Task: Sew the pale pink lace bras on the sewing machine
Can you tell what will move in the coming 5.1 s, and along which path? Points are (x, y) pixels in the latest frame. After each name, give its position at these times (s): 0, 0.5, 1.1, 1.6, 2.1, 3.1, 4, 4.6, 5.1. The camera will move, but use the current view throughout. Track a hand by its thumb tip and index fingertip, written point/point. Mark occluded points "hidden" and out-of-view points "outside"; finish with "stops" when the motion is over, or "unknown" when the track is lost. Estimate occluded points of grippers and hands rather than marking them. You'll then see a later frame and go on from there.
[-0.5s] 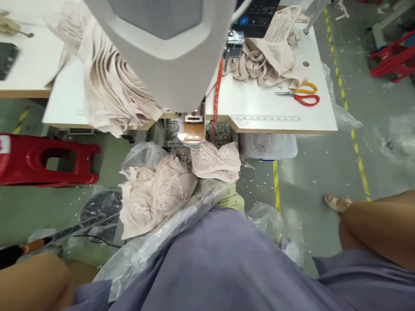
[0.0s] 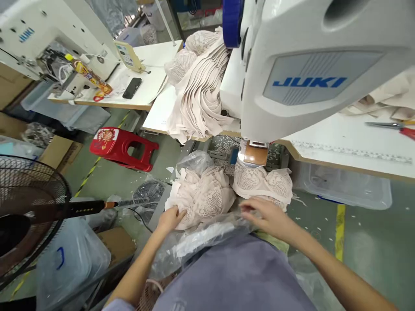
pale pink lace bra: (201, 197) (248, 226) (257, 202) (263, 170) (254, 171) hidden (264, 164) (258, 168) (255, 167)
left hand: (182, 209)/(176, 217) (224, 192)/(218, 197) (270, 181)/(253, 191) (243, 146)/(241, 147) (236, 147)/(232, 152) (310, 251)/(338, 230) (250, 135)/(232, 141) (233, 139)/(221, 145) (234, 140)/(230, 146)

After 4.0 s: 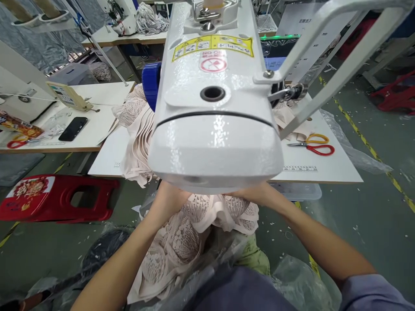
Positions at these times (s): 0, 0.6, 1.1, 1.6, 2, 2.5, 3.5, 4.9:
pale pink lace bra: (219, 212) (217, 211) (216, 205) (241, 219) (224, 224) (218, 214) (221, 210) (240, 213)
left hand: (203, 180)/(189, 187) (191, 182)/(180, 191) (192, 181)/(189, 189) (222, 242)/(230, 229) (207, 198)/(200, 209) (198, 185)/(196, 190) (213, 225)/(209, 207) (177, 231)/(188, 220)
right hand: (219, 191)/(227, 194) (228, 189)/(224, 176) (240, 193)/(232, 189) (259, 208)/(259, 211) (221, 198)/(236, 208) (214, 190)/(225, 196) (237, 201)/(243, 209) (330, 132)/(299, 142)

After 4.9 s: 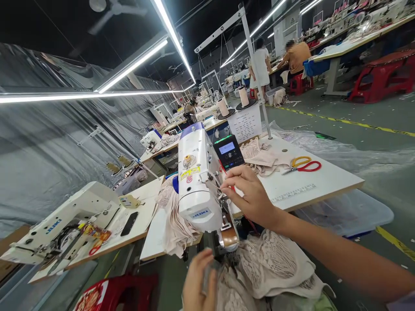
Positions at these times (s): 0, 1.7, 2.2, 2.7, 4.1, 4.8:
black thread snips on red ribbon: hidden (255, 226) (297, 223) (336, 228) (249, 237) (230, 229)
left hand: (208, 272)/(214, 260) (234, 247)/(239, 244) (229, 250)/(232, 249) (228, 242)/(230, 242) (217, 230)/(216, 246) (217, 228)/(217, 239)
right hand: (222, 185)/(221, 189) (255, 240)/(266, 249) (291, 200)/(287, 201) (321, 227)/(323, 226) (245, 240)/(248, 249) (226, 224)/(223, 228)

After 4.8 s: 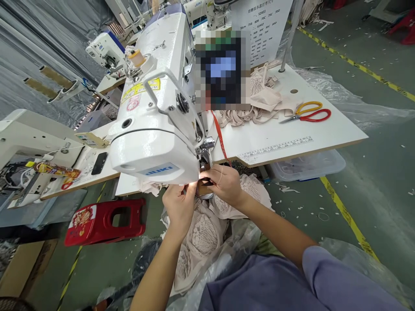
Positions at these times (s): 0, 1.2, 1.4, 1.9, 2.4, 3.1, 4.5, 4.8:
black thread snips on red ribbon: (207, 181) (227, 203) (257, 180) hidden hidden hidden hidden hidden
left hand: (191, 179)/(191, 189) (205, 190)/(207, 199) (198, 182)/(200, 193) (197, 181)/(199, 191) (199, 179)/(197, 195) (197, 184)/(195, 188) (190, 205)/(191, 202) (226, 224)/(228, 222)
right hand: (202, 176)/(198, 178) (227, 186)/(222, 198) (251, 182)/(252, 178) (261, 190)/(262, 182) (247, 186)/(244, 184) (201, 177)/(201, 181) (249, 182)/(250, 176) (256, 191)/(255, 189)

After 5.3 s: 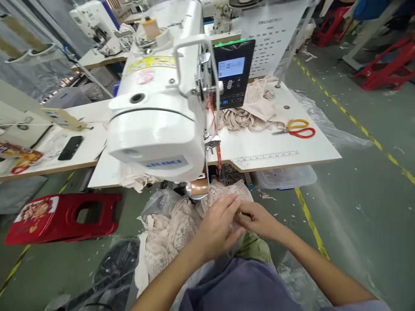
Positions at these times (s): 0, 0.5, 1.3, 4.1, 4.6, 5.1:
pale pink lace bra: (228, 199) (219, 228) (204, 206) hidden hidden hidden
pale pink lace bra: (169, 238) (169, 238) (169, 238) hidden hidden (229, 223)
left hand: (239, 227)/(241, 204) (210, 213)/(208, 227) (188, 177)/(185, 185) unknown
right hand: (233, 215)/(232, 220) (214, 225)/(218, 230) (201, 182)/(220, 186) unknown

